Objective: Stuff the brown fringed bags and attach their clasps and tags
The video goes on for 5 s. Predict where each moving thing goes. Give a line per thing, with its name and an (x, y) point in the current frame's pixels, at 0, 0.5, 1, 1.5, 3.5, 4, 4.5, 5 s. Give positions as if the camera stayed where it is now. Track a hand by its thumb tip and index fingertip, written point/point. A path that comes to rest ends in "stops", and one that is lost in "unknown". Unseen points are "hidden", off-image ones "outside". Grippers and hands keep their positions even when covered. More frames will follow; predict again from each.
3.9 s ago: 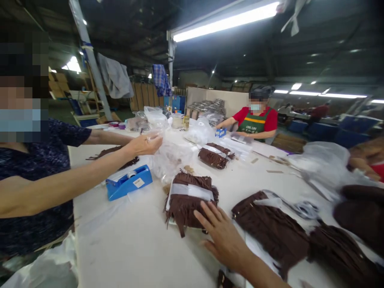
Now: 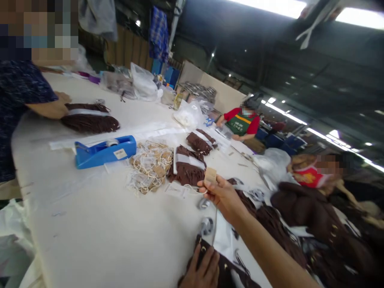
brown cardboard hang tag with string: (210, 176) (257, 231) (238, 213) (244, 212) (224, 220) hidden hidden hidden
left hand: outside/(223, 278) outside (219, 263)/(223, 259) (228, 226)/(226, 231) (226, 226)/(215, 230) (235, 231)/(236, 235) (225, 226)/(226, 225) (221, 226)/(223, 227)
right hand: (208, 182)/(207, 178) (257, 236)/(250, 232) (240, 218)/(233, 216) (243, 215)/(237, 213) (230, 225)/(224, 219) (237, 228)/(229, 215) (230, 230)/(228, 229) (228, 229)/(226, 232)

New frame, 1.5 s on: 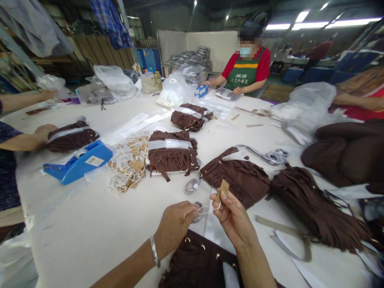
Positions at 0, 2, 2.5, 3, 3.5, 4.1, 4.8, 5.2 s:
brown cardboard hang tag with string: (224, 190) (201, 203) hidden hidden hidden hidden (209, 206) (203, 204)
coiled strap in plastic wrap: (197, 211) (197, 211) (197, 211) (197, 211) (197, 211) (197, 211) (196, 210) (180, 204)
left hand: (200, 212)/(202, 217) (193, 213)/(185, 219) (210, 216)/(213, 220) (196, 212)/(200, 210) (192, 213)/(197, 213) (198, 215)/(193, 226) (194, 222)/(188, 216) (184, 215)/(181, 216)
right hand: (220, 195)/(217, 192) (212, 208)/(209, 200) (206, 213)/(201, 198) (203, 216)/(201, 214) (201, 215)/(198, 219) (202, 215)/(198, 218) (205, 227)/(200, 232) (196, 225)/(193, 229)

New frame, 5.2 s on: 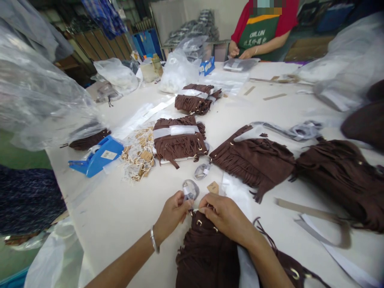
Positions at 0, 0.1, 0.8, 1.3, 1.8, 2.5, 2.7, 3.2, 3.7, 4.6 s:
coiled strap in plastic wrap: (190, 190) (186, 191) (184, 191) (182, 192) (182, 191) (181, 191) (181, 191) (189, 188) (190, 188) (181, 189)
left hand: (193, 200)/(191, 202) (191, 200)/(190, 200) (189, 201)/(189, 200) (188, 201)/(187, 200) (187, 201)/(187, 201) (187, 202)/(186, 202) (187, 201)/(187, 201) (187, 198)/(187, 201) (181, 205)/(194, 203) (181, 203)/(187, 201)

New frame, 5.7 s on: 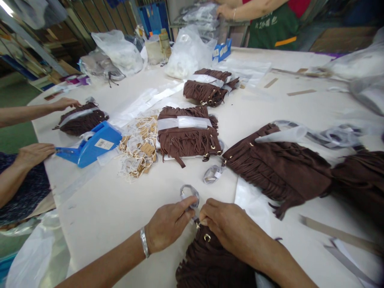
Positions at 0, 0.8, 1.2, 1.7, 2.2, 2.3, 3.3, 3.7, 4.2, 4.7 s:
left hand: (188, 213)/(196, 206) (193, 224)/(193, 232) (189, 231)/(194, 233) (189, 228)/(192, 232) (189, 227)/(192, 231) (189, 226)/(189, 233) (191, 228)/(193, 224) (178, 217)/(178, 220) (176, 229)/(173, 238) (183, 229)/(178, 234)
right hand: (210, 218)/(207, 224) (205, 218)/(202, 223) (203, 224)/(196, 226) (202, 224)/(198, 223) (204, 223)/(196, 219) (203, 224)/(195, 220) (203, 222)/(198, 217) (205, 221)/(198, 216) (197, 222)/(194, 229) (198, 223)/(195, 228)

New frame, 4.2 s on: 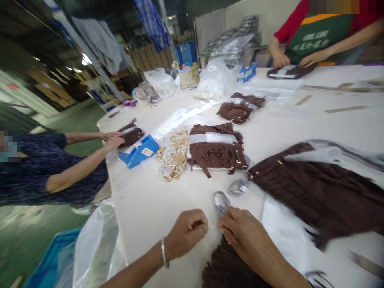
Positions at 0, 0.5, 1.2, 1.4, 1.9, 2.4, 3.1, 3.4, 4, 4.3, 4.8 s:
left hand: (210, 230)/(207, 236) (217, 230)/(212, 234) (234, 225)/(229, 228) (233, 224)/(228, 230) (232, 223)/(229, 230) (226, 220)/(226, 229) (226, 229)/(226, 236) (216, 242)/(222, 248) (230, 230)/(228, 213) (232, 232)/(221, 209) (238, 233)/(233, 204)
right hand: (228, 230)/(225, 236) (229, 231)/(226, 235) (236, 223)/(233, 227) (235, 224)/(233, 228) (237, 223)/(233, 226) (236, 226)/(232, 229) (247, 225)/(239, 222) (253, 231)/(242, 219) (249, 226)/(248, 229) (248, 225)/(239, 206) (242, 237)/(232, 229)

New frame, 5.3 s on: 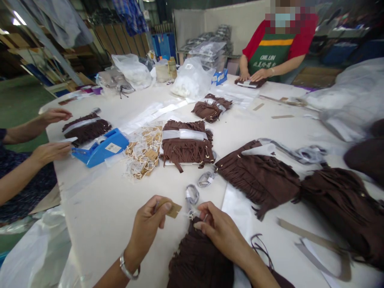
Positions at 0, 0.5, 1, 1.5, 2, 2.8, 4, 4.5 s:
brown cardboard hang tag with string: (170, 208) (166, 213) (161, 218) (161, 218) (161, 218) (161, 218) (161, 218) hidden
coiled strap in plastic wrap: (191, 194) (191, 194) (198, 199) (212, 205) (218, 209) (223, 227) hidden hidden
brown fringed bag with gold eyelets: (211, 260) (211, 260) (211, 260) (211, 260) (211, 260) (253, 250) (260, 248) outside
left hand: (170, 203)/(170, 207) (172, 217)/(178, 204) (192, 210)/(187, 204) (201, 217)/(200, 220) (200, 215)/(199, 222) (211, 237)/(214, 244) unknown
right hand: (201, 224)/(201, 213) (207, 201)/(203, 197) (201, 194)/(195, 193) (206, 213)/(205, 203) (211, 212)/(214, 207) (225, 236)/(220, 227) (242, 270)/(231, 269) outside/(254, 286)

